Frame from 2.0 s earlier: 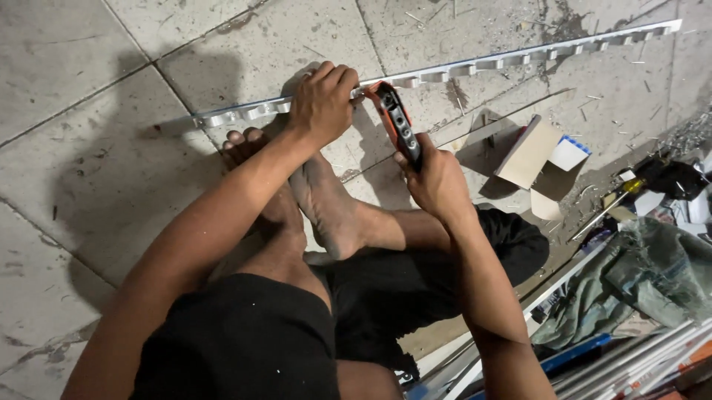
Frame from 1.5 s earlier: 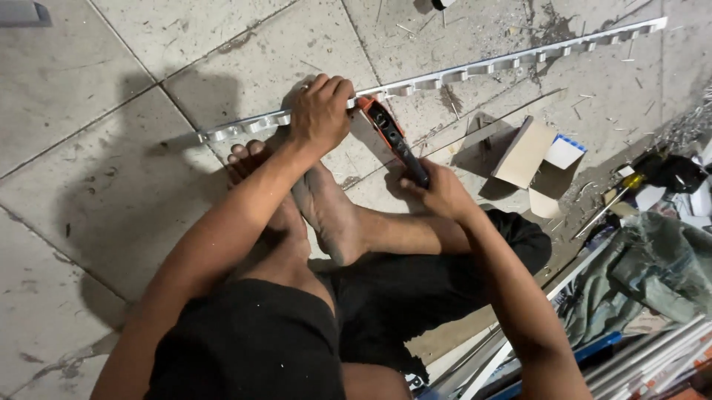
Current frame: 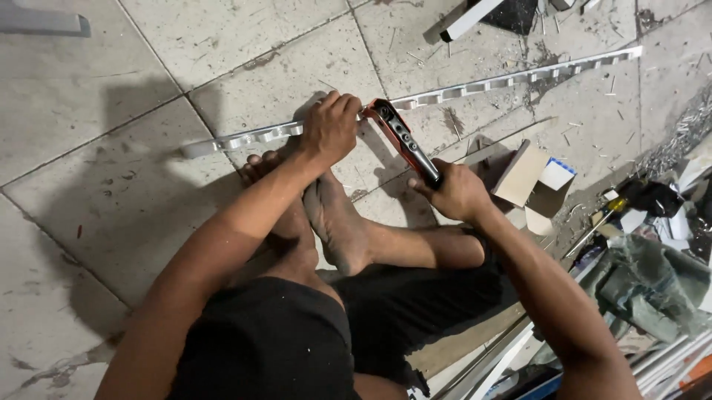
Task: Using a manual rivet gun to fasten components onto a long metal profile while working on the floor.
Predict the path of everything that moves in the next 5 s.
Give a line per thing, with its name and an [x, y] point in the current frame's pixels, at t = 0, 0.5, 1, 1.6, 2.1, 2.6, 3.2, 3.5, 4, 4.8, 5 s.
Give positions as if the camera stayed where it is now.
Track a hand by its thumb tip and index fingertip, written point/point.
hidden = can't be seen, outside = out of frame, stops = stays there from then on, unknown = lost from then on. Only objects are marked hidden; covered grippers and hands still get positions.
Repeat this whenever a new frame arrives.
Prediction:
orange and black rivet gun: [406, 144] [407, 149] [400, 143] [400, 139] [397, 142] [401, 137] [388, 142] [391, 130] [394, 139] [399, 152] [404, 145]
long aluminium profile with clips: [417, 100] [415, 98] [407, 97] [410, 92] [415, 87] [405, 90] [412, 85] [407, 87] [406, 89] [410, 95] [418, 94]
left hand: [349, 115]/[355, 110] [359, 113]/[353, 113] [352, 116]/[356, 109] [350, 114]/[354, 108] [350, 111]/[349, 107] [353, 112]/[353, 105] [360, 105]/[348, 105] [357, 106]/[348, 104] [356, 106]/[351, 104] [359, 107]/[354, 107] [349, 108]/[354, 104]
right hand: [413, 183]/[432, 185] [427, 192]/[439, 170] [409, 179]/[424, 191] [412, 179]/[425, 177] [400, 175]/[419, 178] [412, 177]/[428, 177] [400, 174]/[422, 177] [412, 173]/[433, 166] [390, 174]/[410, 181] [397, 183]/[412, 190] [404, 176]/[424, 189]

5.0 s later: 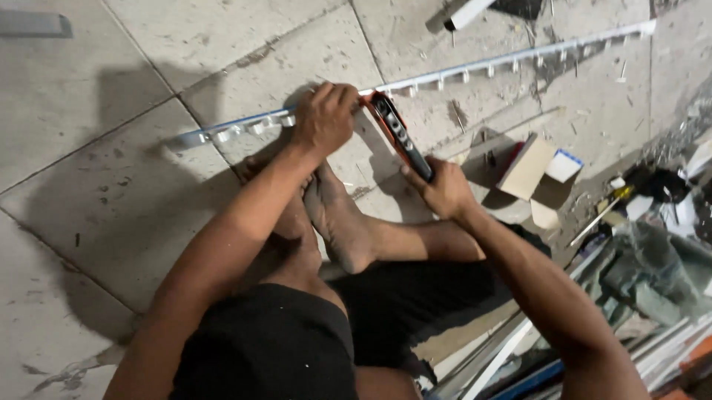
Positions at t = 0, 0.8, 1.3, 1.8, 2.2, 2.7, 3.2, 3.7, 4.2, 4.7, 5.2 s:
orange and black rivet gun: [402, 137] [415, 117] [539, 171] [481, 145] [434, 205] [435, 197] [437, 194] [436, 192] [425, 193] [413, 196] [504, 201]
long aluminium profile with clips: [416, 82] [412, 78] [412, 71] [519, 93] stops
left hand: [344, 98]/[348, 93] [347, 98]/[350, 89] [367, 100]/[361, 78] [509, 184]/[494, 178] [419, 218]/[433, 189] [419, 214]/[423, 194] [422, 212]/[435, 181] [415, 210]/[433, 172] [399, 209]/[418, 171] [374, 201]/[399, 175] [477, 223]/[510, 181]
right hand: [401, 169]/[422, 182] [411, 160]/[421, 172] [580, 176]/[605, 178] [632, 161]/[689, 125] [547, 176]/[553, 172] [564, 167]/[558, 176] [581, 176]/[581, 185] [512, 194]/[513, 192] [500, 206]/[500, 198] [456, 209]/[462, 177] [405, 194]/[422, 172]

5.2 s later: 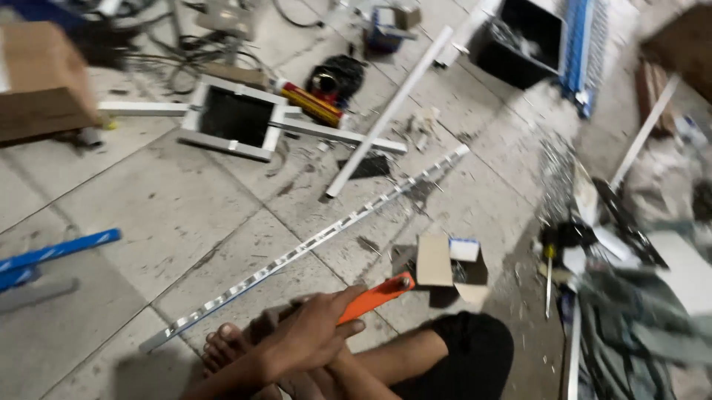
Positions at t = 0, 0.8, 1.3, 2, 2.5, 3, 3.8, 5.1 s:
orange and black rivet gun: [365, 302] [361, 278] [346, 278] [334, 280] [338, 317] [342, 303] [345, 304] [337, 296]
long aluminium profile with clips: [311, 243] [311, 243] [329, 245] [329, 252] [311, 286] [319, 286] [318, 276] [316, 275]
left hand: [354, 326]/[363, 288] [343, 290]/[326, 255] [303, 286]/[294, 262] [300, 282]/[299, 274] [297, 301]/[299, 292] [300, 307]/[297, 299] [294, 301]/[294, 292] [293, 299]/[291, 293]
right hand: [355, 340]/[363, 315] [353, 293]/[353, 307] [353, 303]/[360, 304] [354, 307]/[355, 286] [357, 346]/[362, 335] [366, 324]/[377, 318] [389, 315]/[392, 302] [353, 315]/[371, 316]

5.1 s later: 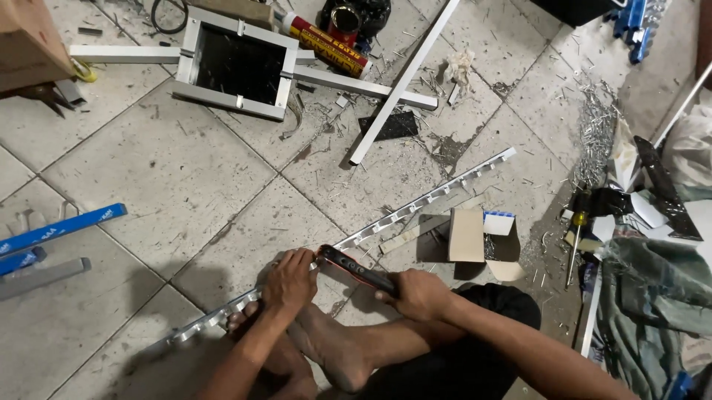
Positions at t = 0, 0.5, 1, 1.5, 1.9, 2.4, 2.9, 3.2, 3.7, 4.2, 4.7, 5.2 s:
right hand: [379, 296]/[398, 296] [397, 301]/[417, 288] [380, 300]/[396, 297] [392, 299]/[414, 289] [376, 301]/[389, 303] [395, 298]/[405, 285] [385, 307]/[388, 297] [394, 311]/[401, 305] [384, 308]/[405, 300] [389, 308]/[405, 302] [392, 308]/[407, 295] [383, 314]/[390, 313]

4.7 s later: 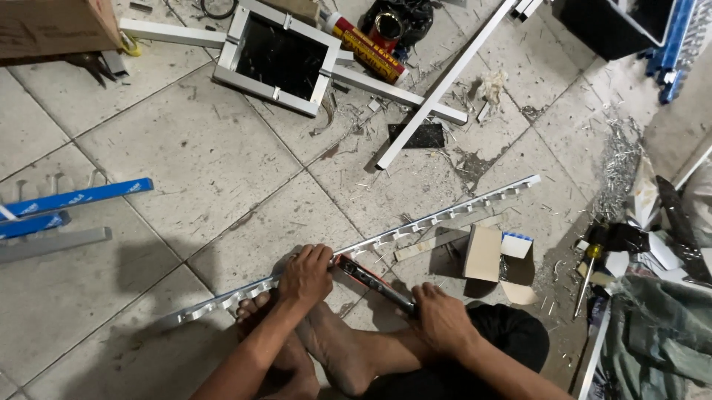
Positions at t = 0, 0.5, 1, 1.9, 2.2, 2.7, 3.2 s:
orange and black rivet gun: [377, 286] [378, 282] [376, 278] [474, 289] [447, 294] [372, 326] [351, 332]
long aluminium profile with clips: [354, 249] [358, 242] [359, 241] [347, 238] [348, 239] [343, 236] [343, 236]
left hand: [319, 267]/[326, 256] [321, 264]/[332, 253] [317, 262]/[327, 247] [327, 259]/[322, 248] [359, 291]/[340, 244] [384, 351]/[383, 326] [356, 349]/[351, 322]
right hand: [403, 311]/[419, 301] [395, 315]/[402, 315] [392, 315]/[397, 312] [514, 297]/[527, 285] [498, 335]/[491, 273] [530, 269]/[540, 266] [509, 268]/[509, 264]

